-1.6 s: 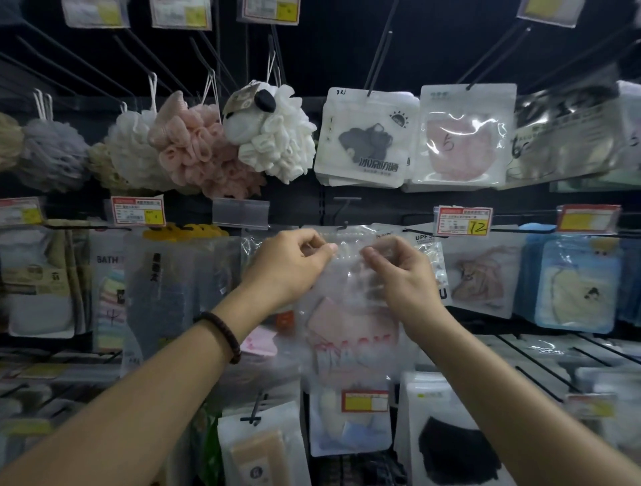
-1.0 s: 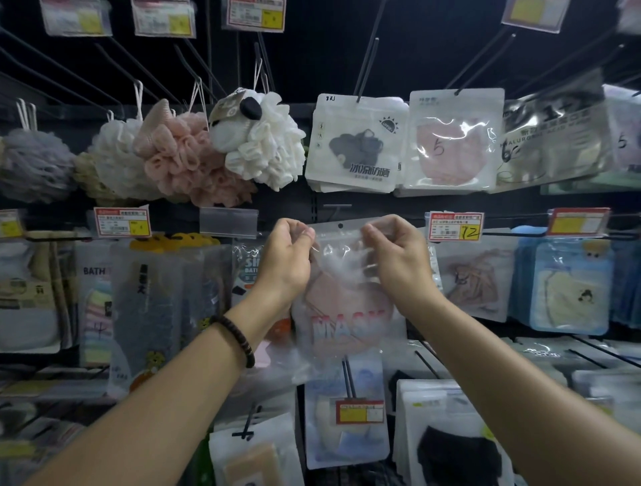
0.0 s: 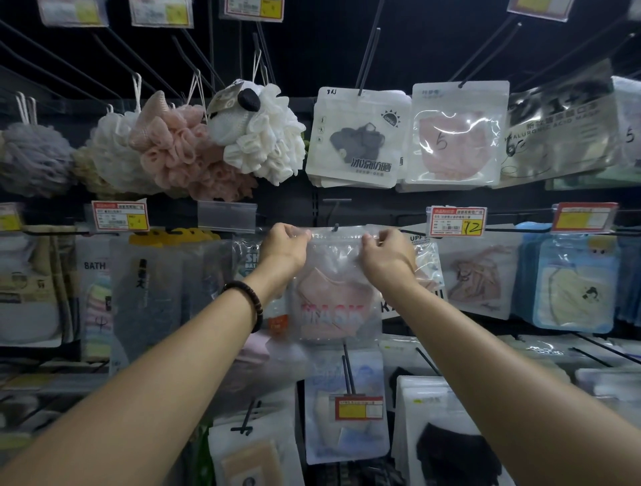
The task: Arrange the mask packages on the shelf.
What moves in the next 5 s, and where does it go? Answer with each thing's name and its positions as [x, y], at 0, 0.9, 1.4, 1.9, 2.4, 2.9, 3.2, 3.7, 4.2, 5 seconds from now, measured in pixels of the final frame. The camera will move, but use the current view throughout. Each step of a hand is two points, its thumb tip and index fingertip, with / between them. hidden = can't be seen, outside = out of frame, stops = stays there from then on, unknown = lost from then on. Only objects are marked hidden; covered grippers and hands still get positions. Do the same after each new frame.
clear MASK pouch with pink mask: hidden [260, 368] [252, 366] [253, 367] [254, 369] [263, 361] [256, 388] [235, 437] [263, 420] [271, 407]
left hand: [305, 228]/[300, 234] [259, 373]/[265, 352] [254, 334]/[276, 336] [250, 367]/[272, 350] [238, 358]/[281, 342] [241, 380]/[260, 352] [215, 382]/[219, 362] [204, 437]/[205, 422] [218, 417]/[209, 406] [200, 408]/[212, 400]
right hand: [369, 232]/[373, 237] [271, 405]/[273, 380] [271, 395]/[273, 373] [259, 400]/[264, 360] [269, 387]/[271, 367] [263, 361]/[245, 364] [274, 402]/[262, 402] [277, 434]/[278, 431] [298, 447]/[298, 428] [300, 425]/[307, 401]

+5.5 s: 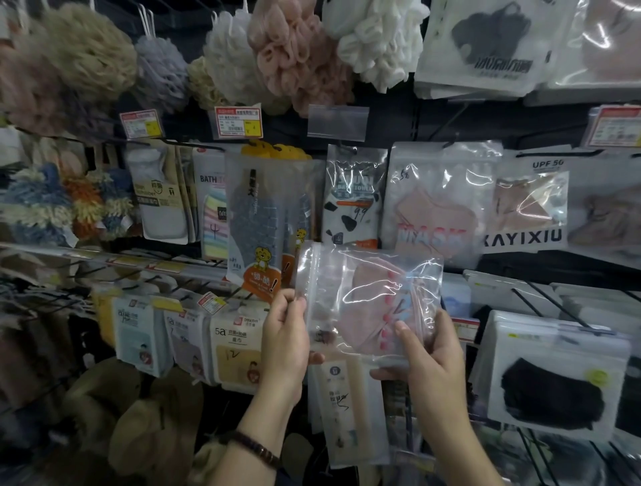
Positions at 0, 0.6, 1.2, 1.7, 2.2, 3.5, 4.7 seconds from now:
clear MASK pouch with pink mask: [369, 305] [386, 300] [442, 227] [452, 207] [453, 211] [440, 205] [440, 205]
left hand: [299, 297]/[312, 304] [328, 242]/[338, 256] [412, 154]/[416, 162] [428, 129]/[432, 137] [423, 133]/[438, 140] [377, 204]/[375, 198] [331, 289]/[337, 268]
right hand: [400, 325]/[405, 311] [446, 241]/[454, 222] [471, 157]/[467, 169] [485, 142]/[480, 159] [487, 141]/[478, 157] [441, 210]/[451, 194] [353, 316]/[349, 307]

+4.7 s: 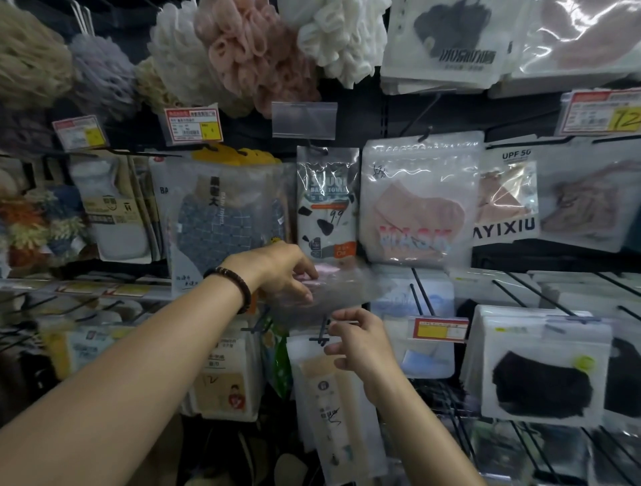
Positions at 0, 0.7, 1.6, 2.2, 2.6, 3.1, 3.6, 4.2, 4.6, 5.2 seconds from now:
clear MASK pouch with pink mask: [322, 288] [321, 287] [330, 286] [334, 352] [329, 331] [359, 331] [373, 325] [370, 317] [385, 298] [432, 231]
left hand: [312, 300]/[317, 276] [314, 283]/[317, 276] [334, 320]/[332, 292] [293, 351]/[303, 353] [311, 357]/[314, 341] [289, 311]/[301, 308] [297, 310]/[308, 304] [285, 289]/[298, 307] [335, 237]/[334, 256] [406, 145]/[394, 168]
right hand: [338, 327]/[332, 317] [338, 328]/[332, 319] [342, 297]/[326, 303] [367, 337]/[370, 353] [344, 359]/[344, 353] [390, 348]/[387, 331] [402, 332]/[398, 318] [405, 327]/[396, 329] [389, 225]/[400, 214] [462, 146]/[460, 165]

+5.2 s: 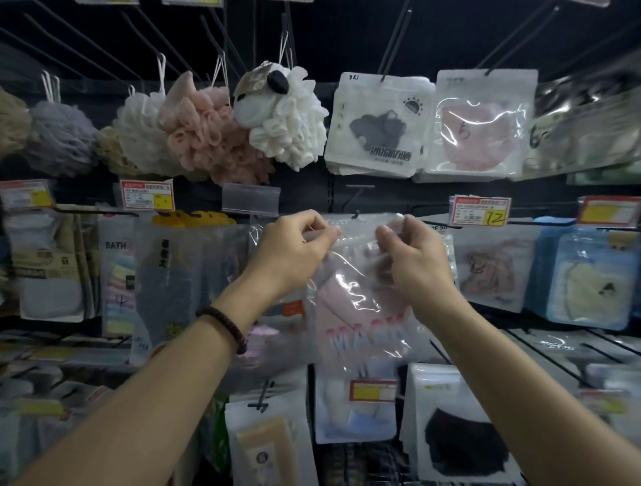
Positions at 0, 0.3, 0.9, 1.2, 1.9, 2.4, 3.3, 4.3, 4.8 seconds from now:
clear MASK pouch with pink mask: [363, 297] [367, 277] [358, 277] [350, 275] stops
left hand: [337, 225]/[327, 244] [339, 205]/[338, 219] [340, 211]/[335, 223] [330, 224]/[314, 213] [267, 368]/[275, 335] [269, 356]/[277, 343] [275, 347]/[293, 333] [275, 362]/[274, 353] [264, 397]/[273, 390]
right hand: [382, 228]/[380, 244] [387, 207]/[387, 227] [384, 219]/[384, 236] [391, 229]/[405, 224] [276, 396]/[278, 379] [286, 388]/[294, 369] [287, 382]/[313, 350] [286, 385]/[302, 364] [274, 367]/[275, 373]

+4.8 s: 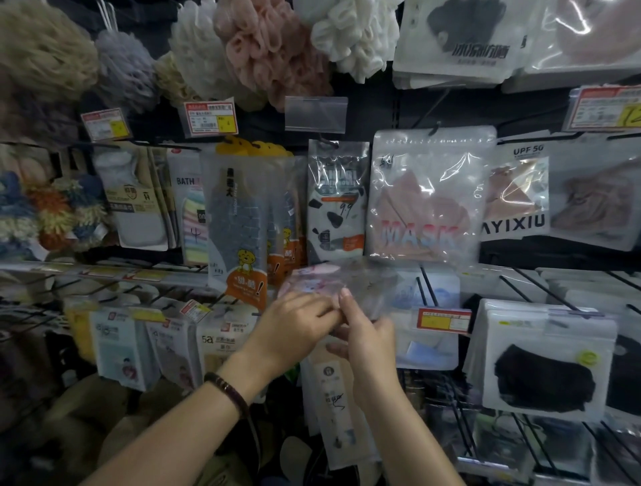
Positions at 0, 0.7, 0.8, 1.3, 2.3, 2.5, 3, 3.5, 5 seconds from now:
clear MASK pouch with pink mask: [339, 286] [335, 342] [331, 352] [330, 336] [347, 319] [347, 313] [362, 315] [360, 315] [439, 205]
left hand: [331, 319]/[339, 313] [294, 339]/[288, 333] [299, 350]/[300, 346] [300, 375]/[293, 350] [278, 329]/[273, 313] [278, 323]/[268, 306] [281, 303]/[289, 299] [283, 299]/[296, 313] [423, 119]/[425, 126]
right hand: [341, 291]/[340, 299] [376, 354]/[374, 366] [373, 361]/[372, 375] [334, 374]/[336, 363] [372, 358]/[368, 345] [376, 348]/[378, 336] [385, 345]/[391, 343] [390, 343]/[394, 334] [457, 116]/[461, 135]

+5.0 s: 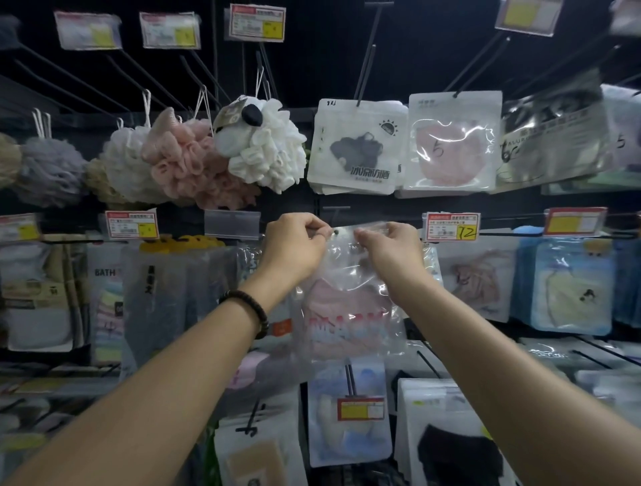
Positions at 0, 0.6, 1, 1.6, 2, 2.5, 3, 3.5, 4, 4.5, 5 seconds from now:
clear MASK pouch with pink mask: [262, 369] [262, 369] [262, 369] [269, 372] [271, 371] [269, 370] [270, 370] [269, 369] [270, 368] [268, 380] [234, 440]
left hand: [325, 228]/[328, 232] [316, 257]/[312, 231] [260, 365]/[263, 354] [254, 403]/[261, 370] [251, 391]/[263, 374] [247, 394]/[260, 376] [253, 394]/[262, 375] [251, 393]/[264, 375] [249, 397]/[264, 378] [248, 385]/[270, 361] [194, 429]/[192, 407]
right hand: [350, 227]/[357, 240] [364, 249]/[386, 231] [303, 386]/[301, 384] [265, 434]/[267, 414] [266, 433]/[270, 409] [267, 425]/[269, 407] [265, 435]/[270, 414] [267, 434]/[271, 413] [270, 428]/[273, 409] [276, 374]/[266, 383] [276, 429]/[267, 437]

